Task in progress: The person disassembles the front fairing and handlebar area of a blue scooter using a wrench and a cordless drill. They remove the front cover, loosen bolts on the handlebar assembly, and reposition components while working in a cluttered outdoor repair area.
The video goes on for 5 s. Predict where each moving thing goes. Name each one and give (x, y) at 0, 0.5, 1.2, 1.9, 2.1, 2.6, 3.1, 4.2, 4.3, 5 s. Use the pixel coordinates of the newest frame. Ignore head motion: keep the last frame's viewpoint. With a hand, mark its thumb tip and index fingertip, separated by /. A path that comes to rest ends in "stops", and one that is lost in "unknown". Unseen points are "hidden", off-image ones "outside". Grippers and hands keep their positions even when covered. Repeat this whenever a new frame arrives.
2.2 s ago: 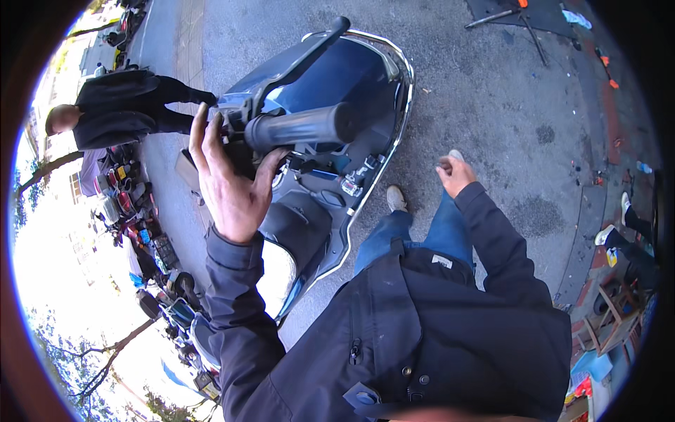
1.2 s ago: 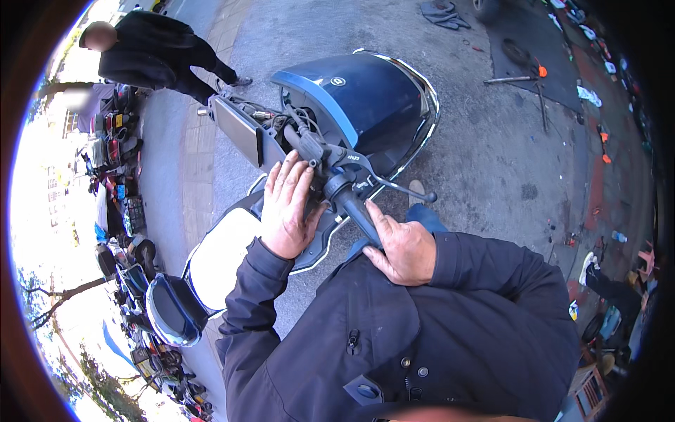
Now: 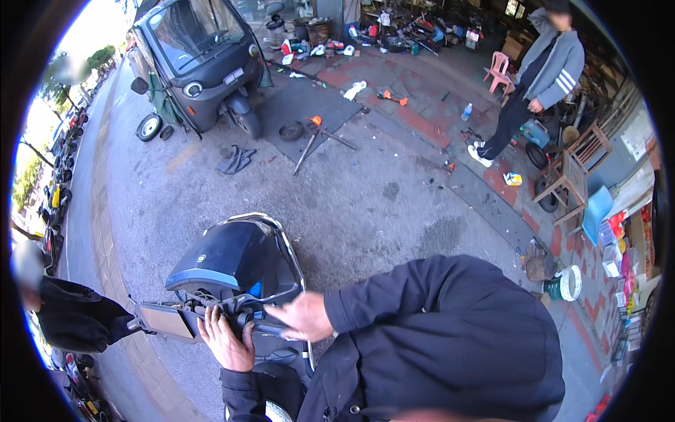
black scooter handlebar assembly with display: (206, 315) (199, 315) (212, 303) (214, 299) (213, 311) (214, 306) stops
white and black cordless drill: (286, 329) (286, 329) (288, 337) (318, 344) (336, 338) (332, 309) (280, 321) (268, 322) stops
left hand: (248, 324)/(221, 311) (232, 347)/(211, 323) (246, 351)/(208, 327) (241, 338)/(213, 316) (240, 343)/(212, 320) (238, 345)/(224, 316) (232, 317)/(217, 296) (228, 323)/(208, 302) (231, 323)/(211, 303) (236, 321)/(220, 310)
right hand: (287, 335)/(268, 303) (272, 109)/(258, 97) (287, 334)/(281, 327) (324, 341)/(321, 337) (340, 339)/(336, 335) (329, 315)/(325, 318) (284, 324)/(281, 340) (271, 325)/(265, 338) stops

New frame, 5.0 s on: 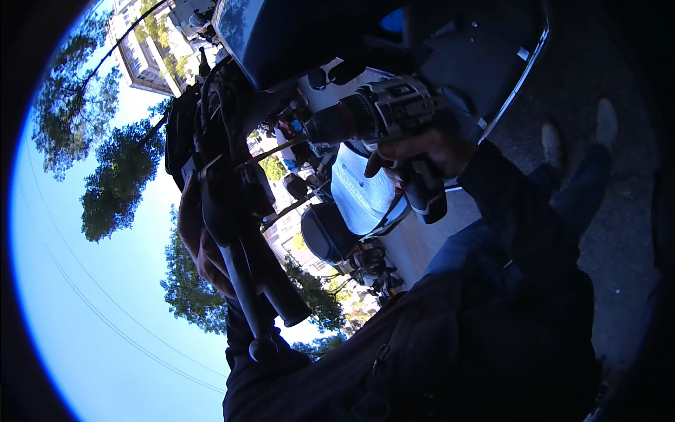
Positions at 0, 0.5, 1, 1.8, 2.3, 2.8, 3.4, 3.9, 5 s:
white and black cordless drill: (397, 118) (397, 119) (393, 113) (386, 103) (385, 102) (385, 102) (391, 111) (413, 116) (559, 154)
left hand: (246, 203)/(227, 161) (229, 197)/(230, 153) (189, 174)/(227, 144) (235, 186)/(225, 144) (212, 170)/(227, 148) (198, 168)/(226, 143) (204, 152)/(230, 152) (240, 158)/(237, 135) (247, 123)/(256, 99)
right hand: (382, 152)/(372, 152) (381, 152)/(376, 158) (378, 146)/(367, 145) (378, 150)/(368, 144) (374, 147)/(362, 141) (374, 145)/(362, 132) (383, 151)/(369, 133) (393, 164)/(384, 148) (540, 174)/(527, 160)

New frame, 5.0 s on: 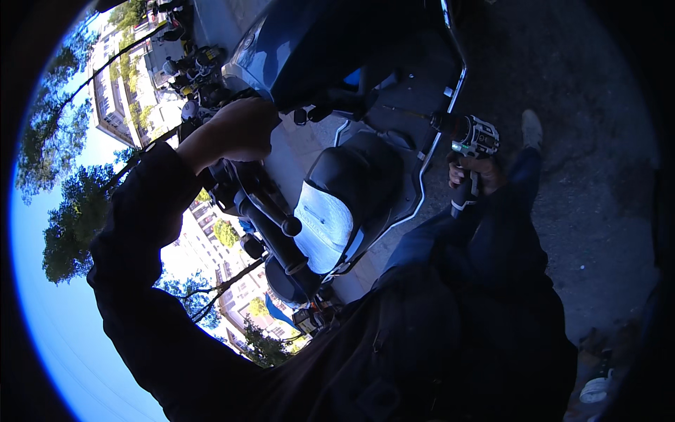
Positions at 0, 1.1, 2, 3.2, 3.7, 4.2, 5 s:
black scooter handlebar assembly with display: (230, 171) (230, 171) (230, 171) (230, 171) (249, 151) (251, 142) (231, 139)
white and black cordless drill: (472, 146) (408, 209) (340, 226) (306, 131) hidden hidden (308, 141)
left hand: (260, 133)/(267, 119) (424, 122)/(418, 120) (258, 204)/(242, 199) (269, 216)/(241, 209) (317, 223)/(308, 229) (330, 218)/(318, 221) (304, 194)/(302, 201)
right hand: (460, 161)/(451, 157) (494, 203)/(493, 206) (485, 168)/(490, 170) (457, 120)/(447, 108) (425, 118)/(423, 116) (475, 111)/(466, 104) unknown

